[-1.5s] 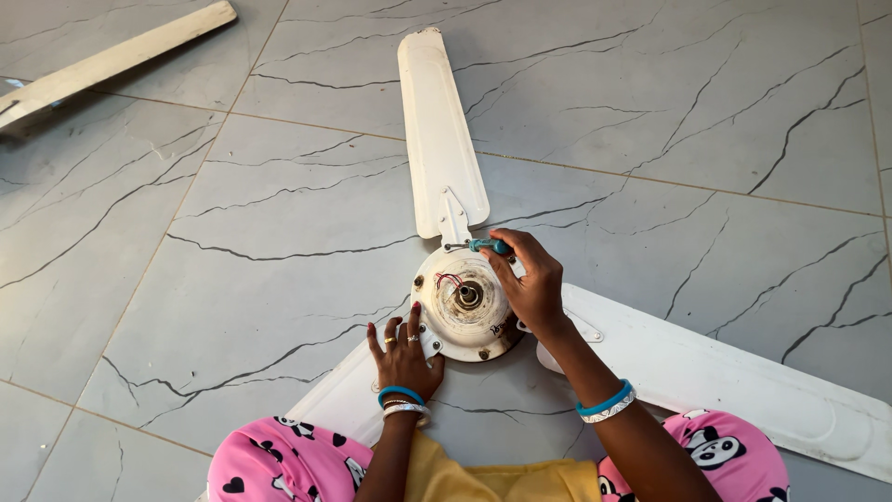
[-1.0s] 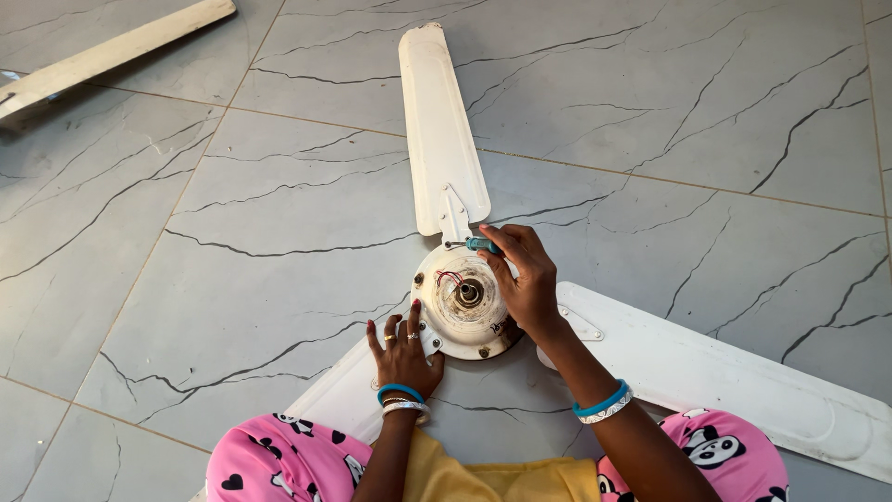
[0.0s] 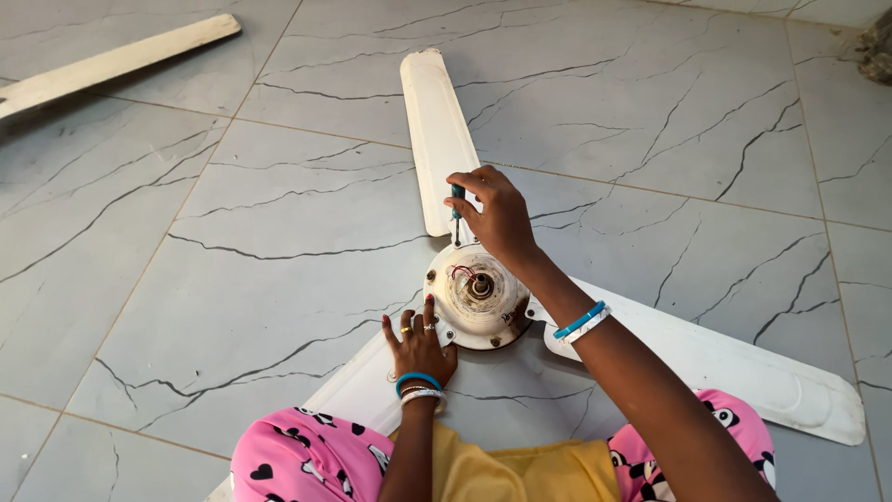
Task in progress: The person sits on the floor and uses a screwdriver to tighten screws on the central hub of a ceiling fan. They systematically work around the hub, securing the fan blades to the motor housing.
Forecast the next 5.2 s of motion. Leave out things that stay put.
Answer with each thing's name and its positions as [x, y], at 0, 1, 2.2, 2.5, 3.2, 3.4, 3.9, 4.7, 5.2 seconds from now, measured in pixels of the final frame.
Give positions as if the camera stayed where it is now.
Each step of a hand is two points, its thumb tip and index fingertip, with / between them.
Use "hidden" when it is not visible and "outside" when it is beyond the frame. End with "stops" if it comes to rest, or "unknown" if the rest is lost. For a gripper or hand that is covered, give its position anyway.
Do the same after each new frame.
teal-handled screwdriver: [457, 211] [453, 209] [433, 260] [444, 262] [449, 296] [447, 295] [443, 292] [454, 300] [449, 298]
right hand: [450, 200]/[452, 181] [441, 198]/[454, 188] [428, 247]/[433, 244] [440, 257]/[444, 247] [443, 290]/[448, 280] [440, 292]/[437, 282] [435, 292]/[435, 273] [449, 306]/[452, 282] [459, 300]/[453, 275]

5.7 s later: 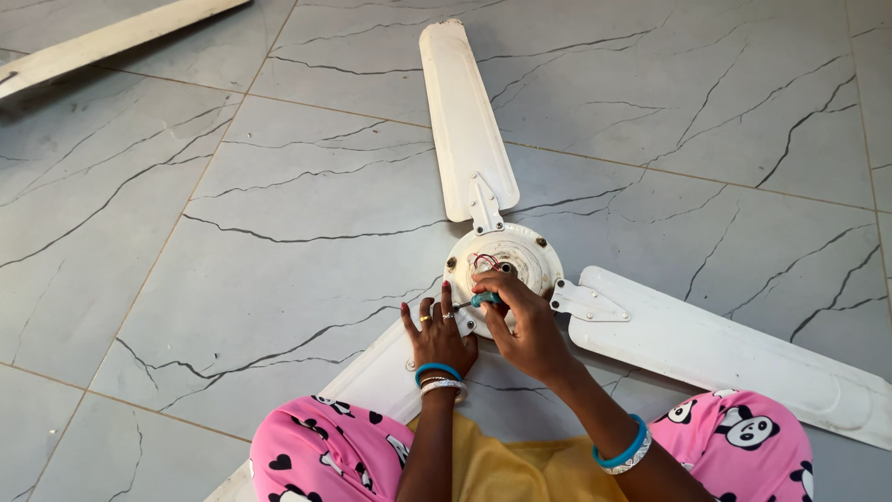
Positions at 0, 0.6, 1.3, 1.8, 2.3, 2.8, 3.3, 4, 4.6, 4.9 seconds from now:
teal-handled screwdriver: [479, 300] [481, 301] [484, 301] [481, 302] [495, 304] [486, 311] [487, 310] [487, 316] [492, 310] [495, 308]
right hand: [480, 307]/[476, 284] [480, 307]/[475, 281] [478, 307]/[479, 280] [479, 309]/[476, 274] [489, 304]/[491, 274] [476, 319]/[473, 290] [490, 315]/[483, 290] [468, 322]/[480, 301] [479, 318]/[489, 293] [479, 310]/[490, 292]

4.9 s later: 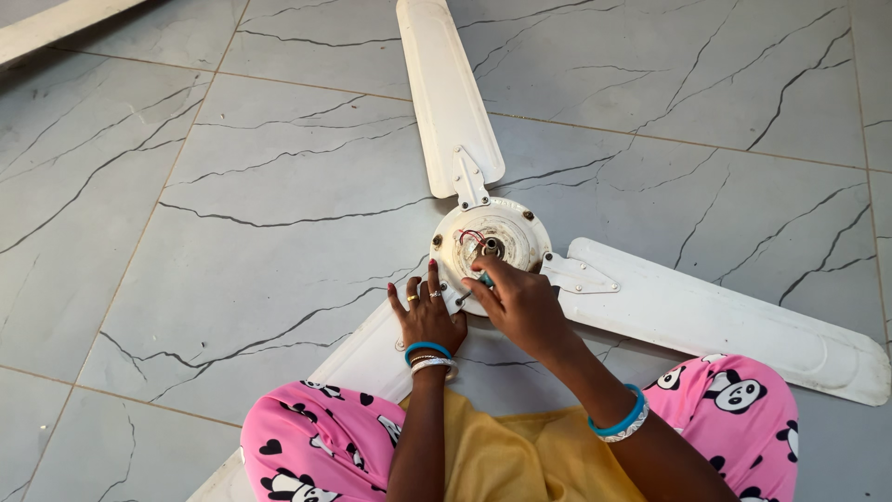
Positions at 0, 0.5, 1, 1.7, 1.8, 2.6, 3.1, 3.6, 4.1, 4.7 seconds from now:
teal-handled screwdriver: [481, 282] [539, 291] [540, 292] [541, 297] [545, 294] [592, 257] [587, 256] [581, 254] [577, 248] [587, 259]
right hand: [465, 284]/[475, 266] [529, 288]/[539, 274] [531, 292]/[536, 271] [534, 306]/[535, 281] [528, 303]/[541, 282] [587, 249]/[604, 244] [585, 262]/[586, 239] [582, 255]/[579, 226] [576, 253]/[576, 217] [576, 256]/[597, 247]

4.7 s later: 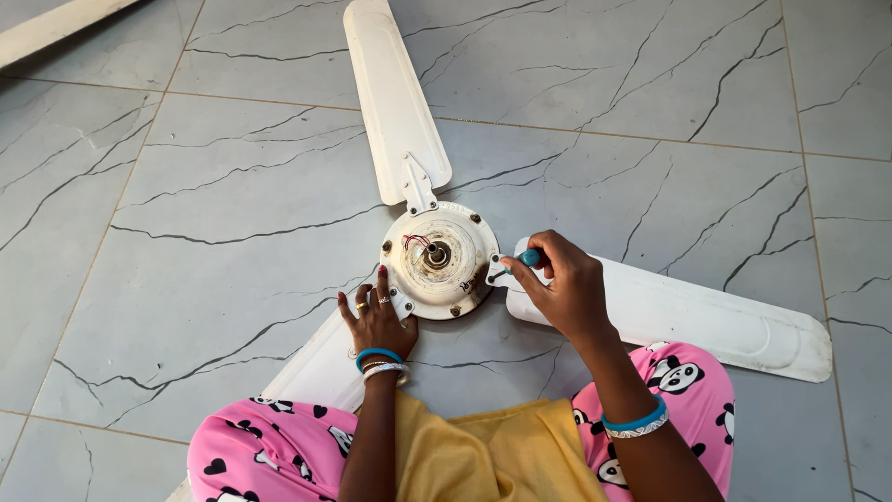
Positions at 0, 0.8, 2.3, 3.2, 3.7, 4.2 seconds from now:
teal-handled screwdriver: [520, 262] [523, 257] [525, 247] stops
right hand: [508, 260]/[529, 250] [518, 255]/[530, 224] [520, 243]/[527, 221] [519, 242]/[537, 235] [527, 236]/[549, 242] [530, 237]/[550, 244]

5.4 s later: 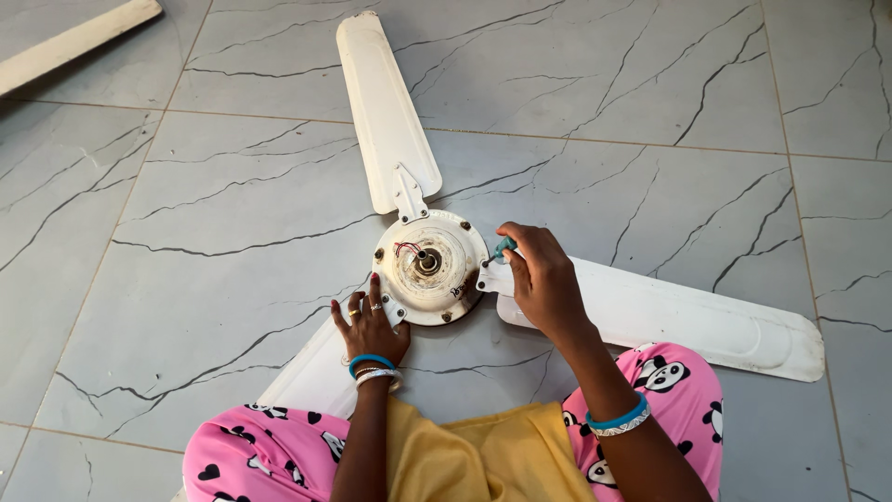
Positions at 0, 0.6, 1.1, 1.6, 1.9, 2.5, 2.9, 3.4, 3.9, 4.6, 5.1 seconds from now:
teal-handled screwdriver: [500, 250] [506, 245] [507, 240] [502, 246] [503, 242] [512, 241] [518, 244] [519, 245] [520, 220] [488, 198] [485, 202]
right hand: [507, 251]/[503, 229] [510, 239]/[510, 216] [506, 241]/[509, 216] [502, 242]/[501, 222] [506, 245]/[504, 219] [524, 238]/[518, 213] [512, 237]/[520, 223] [508, 236]/[523, 228] [524, 213]/[529, 202] [485, 194]/[493, 175] [484, 197]/[492, 177]

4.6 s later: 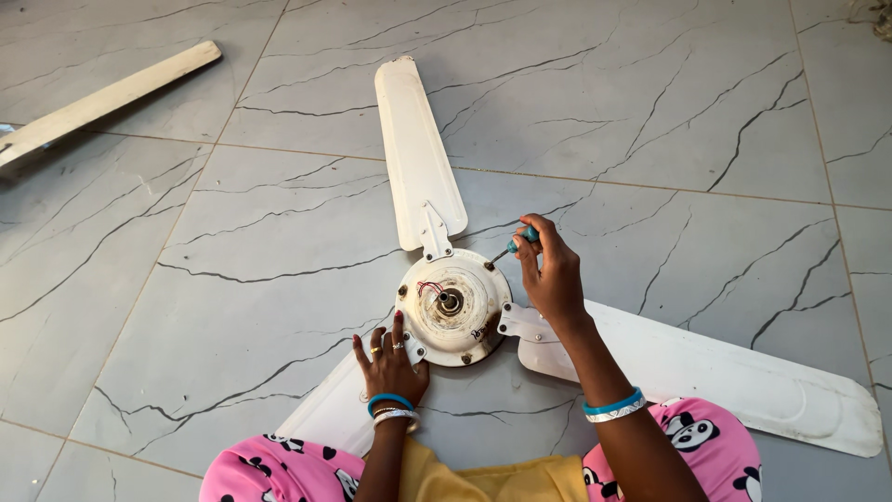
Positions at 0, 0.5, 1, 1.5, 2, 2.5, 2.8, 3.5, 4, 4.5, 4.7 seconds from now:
right hand: [515, 239]/[523, 220] [513, 241]/[522, 222] [512, 240]/[518, 216] [504, 245]/[511, 224] [496, 251]/[508, 225] [493, 253]/[502, 227] [507, 247]/[513, 218] [499, 248]/[508, 222] [507, 243]/[513, 219] [503, 246]/[509, 224] [494, 251]/[515, 245]

